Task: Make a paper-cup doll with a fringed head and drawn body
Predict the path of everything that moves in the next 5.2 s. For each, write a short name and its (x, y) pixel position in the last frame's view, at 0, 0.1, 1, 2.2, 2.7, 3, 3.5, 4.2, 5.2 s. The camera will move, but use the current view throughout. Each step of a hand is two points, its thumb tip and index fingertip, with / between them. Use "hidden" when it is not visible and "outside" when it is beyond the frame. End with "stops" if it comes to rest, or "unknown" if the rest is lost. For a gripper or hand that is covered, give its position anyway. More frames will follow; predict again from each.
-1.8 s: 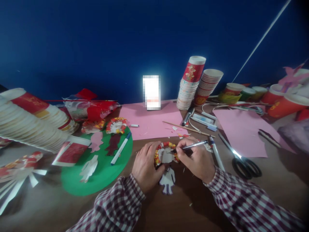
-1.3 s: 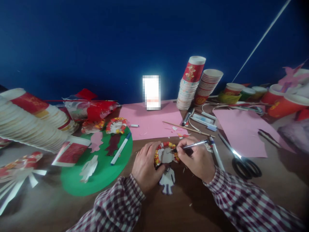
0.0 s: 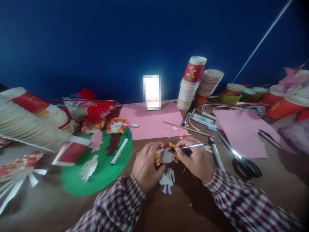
black and silver pen: (191, 146) (191, 146) (195, 144) (195, 143) (195, 153) (196, 167) (196, 151) (195, 155) (194, 150)
right hand: (178, 147)/(178, 150) (178, 147)/(178, 151) (179, 145)/(179, 150) (179, 145)/(179, 150) (183, 146)/(178, 139) (199, 157)/(186, 147) (180, 153)/(183, 158) (176, 153)/(179, 157) (178, 149)/(178, 152)

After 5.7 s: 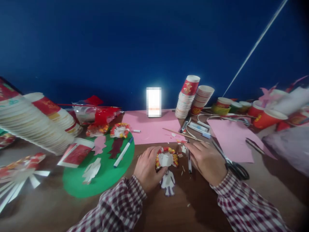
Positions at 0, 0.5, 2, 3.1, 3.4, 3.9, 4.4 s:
white marker with blue end: hidden hidden (219, 149) (192, 144) (191, 152) (194, 152) (203, 158)
right hand: (190, 151)/(183, 144) (192, 152)/(186, 148) (216, 145)/(217, 149) (183, 144)/(184, 147) (180, 152)/(179, 151) (184, 154)/(183, 155) (195, 162)/(195, 154)

